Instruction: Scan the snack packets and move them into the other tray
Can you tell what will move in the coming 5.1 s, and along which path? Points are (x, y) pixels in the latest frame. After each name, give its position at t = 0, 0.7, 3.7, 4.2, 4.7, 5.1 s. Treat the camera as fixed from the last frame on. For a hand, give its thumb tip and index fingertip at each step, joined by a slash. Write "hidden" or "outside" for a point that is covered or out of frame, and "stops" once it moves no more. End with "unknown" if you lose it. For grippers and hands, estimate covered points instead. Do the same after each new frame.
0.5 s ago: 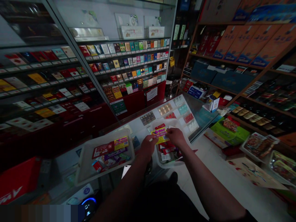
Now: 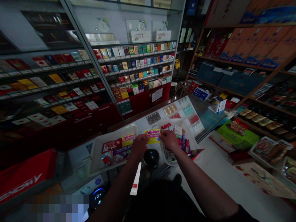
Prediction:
yellow and purple snack packet: (153, 136) (149, 140) (129, 139) stops
small white snack packet: (178, 131) (178, 131) (178, 128) (177, 128) (169, 127) (155, 134)
right hand: (162, 136)/(159, 136) (156, 141)/(153, 140) (182, 130)/(182, 130) (182, 129)/(180, 130) (174, 129)/(172, 128) (160, 137)/(159, 134)

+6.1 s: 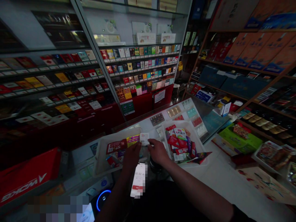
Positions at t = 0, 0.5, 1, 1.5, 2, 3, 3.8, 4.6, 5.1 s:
small white snack packet: (144, 139) (140, 150) stops
long red snack packet: hidden hidden hidden (176, 141) (176, 141) (168, 143) (163, 145) (152, 143) (130, 150)
left hand: (141, 144)/(143, 144) (137, 149)/(138, 148) (158, 145)/(158, 143) (183, 149)/(182, 147) (182, 148)/(182, 148) (160, 140)/(160, 138) (153, 144)/(153, 140) (141, 143)/(140, 140) (119, 149)/(120, 146)
right hand: (149, 145)/(148, 140) (144, 147)/(143, 143) (169, 141)/(168, 140) (184, 142)/(184, 146) (186, 143)/(186, 146) (180, 141)/(177, 139) (177, 143)/(173, 141) (165, 140)/(163, 138) (143, 146)/(141, 145)

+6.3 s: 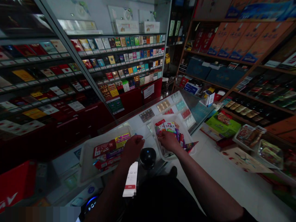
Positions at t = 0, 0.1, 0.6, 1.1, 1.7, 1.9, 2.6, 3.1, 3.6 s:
green snack packet: hidden hidden (172, 148) (173, 146) (159, 139) (157, 139) (154, 141) (136, 141) (121, 156)
left hand: (144, 140)/(143, 138) (150, 140)/(150, 138) (170, 147)/(171, 145) (166, 142)/(168, 142) (148, 137)/(149, 134) (145, 138)/(146, 135) (142, 139)/(143, 136) (123, 137)/(123, 135) (106, 153)/(106, 151)
right hand: (160, 138)/(160, 138) (166, 138)/(165, 139) (181, 151)/(179, 149) (181, 140)/(177, 139) (168, 137)/(167, 135) (165, 137)/(163, 135) (162, 138)/(160, 137) (146, 136)/(145, 135) (130, 145)/(129, 144)

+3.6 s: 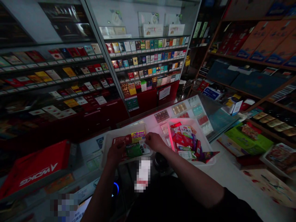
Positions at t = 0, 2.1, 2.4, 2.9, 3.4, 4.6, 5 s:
slim red snack packet with barcode: hidden (199, 153) (199, 154) (195, 147) (178, 142) (160, 142) (144, 140)
left hand: (126, 144)/(125, 143) (207, 154)/(204, 154) (208, 158)/(206, 156) (197, 150)/(196, 147) (174, 142)/(171, 139) (152, 142)/(151, 139) unknown
right hand: (148, 141)/(147, 140) (199, 143)/(199, 144) (201, 146)/(200, 146) (201, 138)/(202, 142) (188, 139)/(189, 139) (170, 144)/(170, 141) (153, 142)/(153, 138)

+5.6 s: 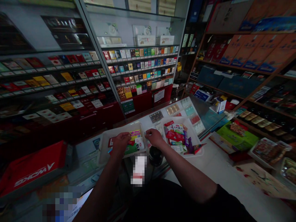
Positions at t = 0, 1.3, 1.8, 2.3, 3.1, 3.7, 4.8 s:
small thin green snack packet: hidden (182, 129) (184, 128) (180, 131) (164, 133) (161, 137) (123, 143)
right hand: (146, 136)/(146, 133) (183, 133)/(183, 132) (185, 133)/(183, 132) (182, 132)/(178, 132) (167, 132)/(168, 134) (166, 139)/(165, 139) (129, 144)/(128, 145)

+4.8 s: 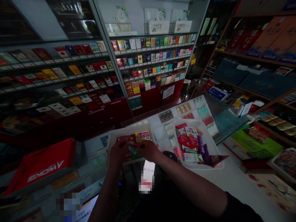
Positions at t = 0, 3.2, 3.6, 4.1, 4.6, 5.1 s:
white and green snack packet: (192, 157) (181, 141) (179, 142) (177, 142) (176, 143) (176, 144)
right hand: (139, 150)/(138, 150) (193, 142)/(192, 138) (190, 145)/(189, 142) (189, 148)/(187, 144) (187, 148)/(185, 144) (185, 147)/(183, 142)

